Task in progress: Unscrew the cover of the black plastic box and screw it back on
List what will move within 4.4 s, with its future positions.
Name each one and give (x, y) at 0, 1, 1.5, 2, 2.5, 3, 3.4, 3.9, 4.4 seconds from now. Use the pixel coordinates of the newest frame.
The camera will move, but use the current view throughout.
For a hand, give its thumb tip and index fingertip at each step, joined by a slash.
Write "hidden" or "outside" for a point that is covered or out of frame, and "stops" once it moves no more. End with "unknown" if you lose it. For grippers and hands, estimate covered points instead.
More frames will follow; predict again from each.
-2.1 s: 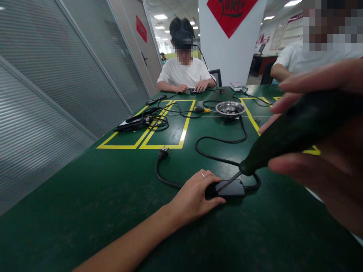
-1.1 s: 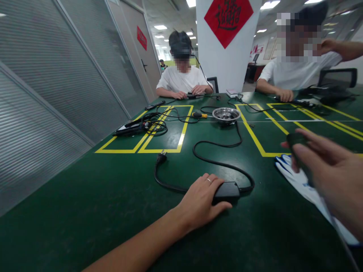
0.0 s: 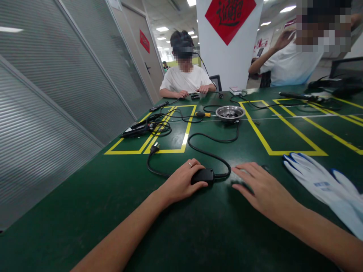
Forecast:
black plastic box cover: (202, 176) (198, 176) (197, 177) (195, 173) (204, 165) (241, 169) (255, 174) (241, 161) (246, 167)
black plastic box base: (204, 181) (200, 181) (196, 182) (194, 180) (202, 177) (198, 183) (200, 178) (198, 178) (197, 178)
circuit board with black power cord: (203, 178) (199, 178) (197, 180) (195, 177) (202, 175) (198, 177) (197, 173) (191, 159) (192, 160)
left hand: (207, 185)/(208, 170) (199, 186)/(202, 172) (191, 189)/(197, 171) (188, 186)/(193, 173) (202, 178)/(202, 165) (200, 186)/(200, 170) (199, 178)/(198, 169) (193, 164)/(191, 158) (194, 164)/(191, 156)
right hand: (237, 185)/(232, 170) (225, 180)/(214, 177) (219, 185)/(214, 173) (200, 181)/(195, 172) (212, 171)/(212, 154) (250, 159)/(236, 161) (262, 161)/(245, 163) (241, 163)/(240, 154) (205, 192)/(198, 176)

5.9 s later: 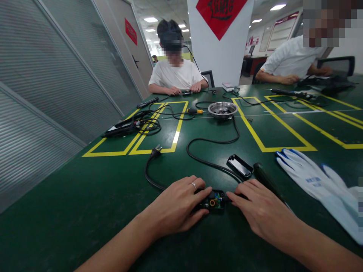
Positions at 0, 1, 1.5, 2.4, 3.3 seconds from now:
black plastic box cover: (240, 166) (241, 169) (243, 171) (215, 188) (197, 188)
black plastic box base: (212, 207) (209, 197) (211, 197) (214, 199) (198, 194)
circuit board with black power cord: (213, 201) (209, 193) (213, 190) (215, 194) (198, 191)
left hand: (209, 214)/(217, 189) (208, 202)/(219, 180) (211, 205)/(223, 185) (208, 190)/(209, 167) (202, 199)/(208, 178)
right hand: (241, 203)/(225, 195) (248, 181)/(243, 171) (247, 181)/(245, 170) (240, 221)/(237, 202) (257, 197)/(248, 185)

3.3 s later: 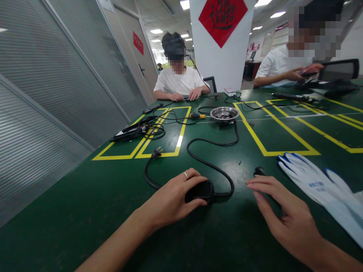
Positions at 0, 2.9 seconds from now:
dark green-handled screwdriver: (271, 196) (297, 191)
black plastic box cover: (200, 190) (208, 195)
black plastic box base: (201, 196) (208, 191)
left hand: (205, 202)/(210, 181) (213, 196)/(216, 185)
right hand: (257, 200)/(249, 188) (306, 188)/(323, 185)

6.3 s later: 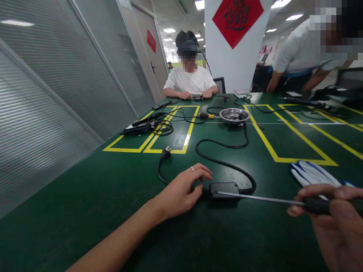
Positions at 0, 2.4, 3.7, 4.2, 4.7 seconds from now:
dark green-handled screwdriver: (315, 206) (340, 197) (342, 199) (344, 200) (346, 200)
black plastic box cover: (225, 194) (225, 194) (225, 194) (234, 195) (233, 199)
black plastic box base: (225, 189) (225, 189) (225, 189) (234, 189) (233, 193)
circuit board with black power cord: (225, 191) (225, 191) (225, 191) (232, 192) (232, 195)
left hand: (201, 187)/(215, 183) (233, 222)/(249, 218) (211, 193)/(216, 199) (222, 204)/(239, 191) (221, 206)/(238, 195)
right hand: (327, 203)/(338, 194) (354, 192)/outside (353, 195)/outside unknown

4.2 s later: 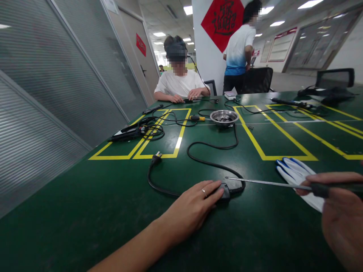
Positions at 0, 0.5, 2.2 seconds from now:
dark green-handled screwdriver: (313, 193) (314, 194) (262, 151)

